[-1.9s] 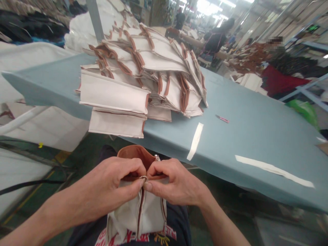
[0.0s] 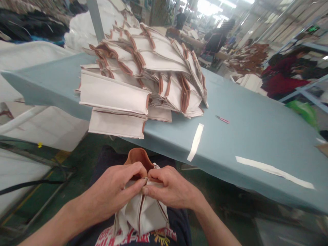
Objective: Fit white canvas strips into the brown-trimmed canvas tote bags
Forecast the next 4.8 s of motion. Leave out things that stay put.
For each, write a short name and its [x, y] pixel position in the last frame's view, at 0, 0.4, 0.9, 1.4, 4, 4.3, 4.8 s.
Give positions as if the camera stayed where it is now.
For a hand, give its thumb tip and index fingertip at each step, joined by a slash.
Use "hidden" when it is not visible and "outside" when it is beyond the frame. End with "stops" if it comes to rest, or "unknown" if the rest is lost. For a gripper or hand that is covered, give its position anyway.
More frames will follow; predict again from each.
white canvas tote bag with brown trim: [141, 202] [141, 202] [141, 202] [143, 199] [139, 213] stops
right hand: [142, 192]/[158, 191] [142, 191]/[158, 190] [139, 192]/[156, 191] [141, 189]/[153, 190] [131, 201]/[157, 191] [144, 185]/[157, 192] [138, 182]/[160, 192]

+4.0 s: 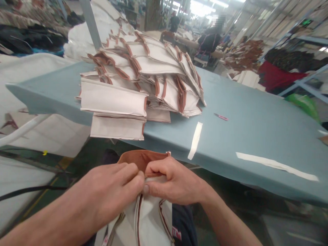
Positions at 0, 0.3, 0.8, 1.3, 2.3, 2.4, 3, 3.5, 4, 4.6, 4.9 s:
white canvas tote bag with brown trim: [141, 208] [142, 207] [142, 207] [146, 207] [160, 198] [158, 193] [159, 191] [153, 202] [143, 207] [147, 207] [150, 206]
right hand: [133, 198]/[158, 188] [144, 180]/[158, 189] [138, 178]/[161, 189] [148, 172]/[155, 194] [158, 180]/[176, 191] [161, 179]/[171, 190] [169, 173]/[171, 186] [159, 198]/[161, 212] [151, 194]/[150, 205] [157, 190]/[159, 205] [161, 191]/[163, 206]

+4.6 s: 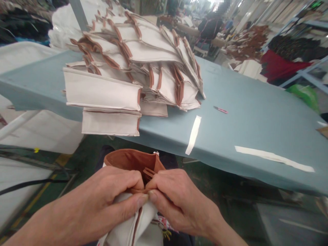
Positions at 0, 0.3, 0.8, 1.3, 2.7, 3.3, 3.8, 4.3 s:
white canvas tote bag with brown trim: [137, 210] [141, 209] [139, 203] [134, 201] [134, 203] [133, 202] [132, 205] [132, 205]
left hand: [137, 193]/[122, 209] [139, 194]/[127, 207] [141, 190]/[127, 201] [145, 182]/[128, 193] [147, 177]/[132, 190] [149, 171]/[135, 183] [146, 170]/[136, 181] [146, 171]/[135, 183]
right hand: [147, 194]/[151, 208] [152, 193]/[155, 208] [150, 190]/[155, 205] [147, 185]/[151, 198] [148, 181]/[150, 195] [147, 176]/[148, 186] [144, 178]/[147, 187] [145, 179]/[148, 187]

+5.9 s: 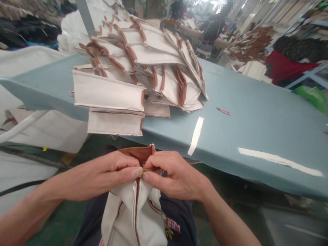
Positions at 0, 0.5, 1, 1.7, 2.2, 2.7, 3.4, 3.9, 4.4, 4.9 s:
white canvas tote bag with brown trim: [135, 202] [137, 192] [133, 193] [140, 195] [145, 191] [145, 192] [145, 192] [143, 188] [142, 195] [139, 206]
left hand: [145, 174]/[117, 186] [148, 164]/[120, 168] [125, 172]/[104, 182] [126, 158]/[114, 172] [135, 163]/[131, 170] [155, 160]/[148, 171] [154, 160]/[144, 169] [149, 157]/[139, 168] [145, 170]/[137, 180] [135, 183]/[131, 194]
right hand: [143, 173]/[151, 181] [138, 162]/[153, 166] [142, 180]/[151, 170] [160, 170]/[171, 170] [161, 167]/[169, 169] [158, 165]/[166, 168] [149, 166]/[156, 169] [145, 166]/[151, 168] [145, 176]/[152, 176] [144, 189]/[154, 192]

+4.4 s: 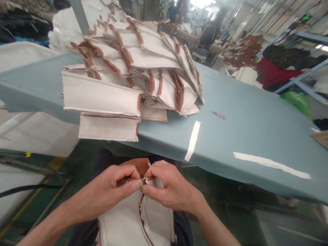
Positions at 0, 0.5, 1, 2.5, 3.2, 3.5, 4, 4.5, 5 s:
white canvas tote bag with brown trim: [137, 210] [134, 227] [135, 239] [131, 227] [131, 228] [131, 227] [131, 218] [133, 216] [136, 218]
left hand: [141, 182]/[132, 193] [130, 198]/[126, 211] unknown
right hand: [141, 188]/[148, 188] [141, 207]/[151, 210] [143, 207]/[154, 217] [138, 197]/[146, 197] [143, 195]/[144, 200] [141, 194]/[142, 198] [140, 182]/[139, 184] [140, 178]/[138, 179] [141, 179]/[139, 180]

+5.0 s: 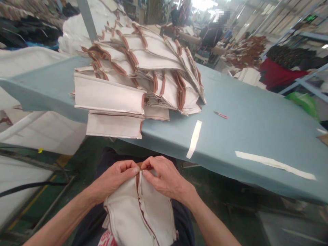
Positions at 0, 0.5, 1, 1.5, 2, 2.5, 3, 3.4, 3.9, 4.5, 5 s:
white canvas tote bag with brown trim: [140, 206] [142, 208] [142, 209] [143, 211] stops
left hand: [143, 169]/[134, 178] [145, 171]/[136, 179] [145, 170]/[137, 178] [145, 171]/[140, 179] [145, 174]/[140, 183] [144, 176]/[139, 183] [144, 176]/[138, 183] stops
right hand: [145, 172]/[143, 173] [146, 174]/[145, 175] [146, 174]/[145, 174] [146, 175]/[145, 175] [146, 177]/[145, 179] [145, 178]/[143, 179] [144, 178]/[143, 180] stops

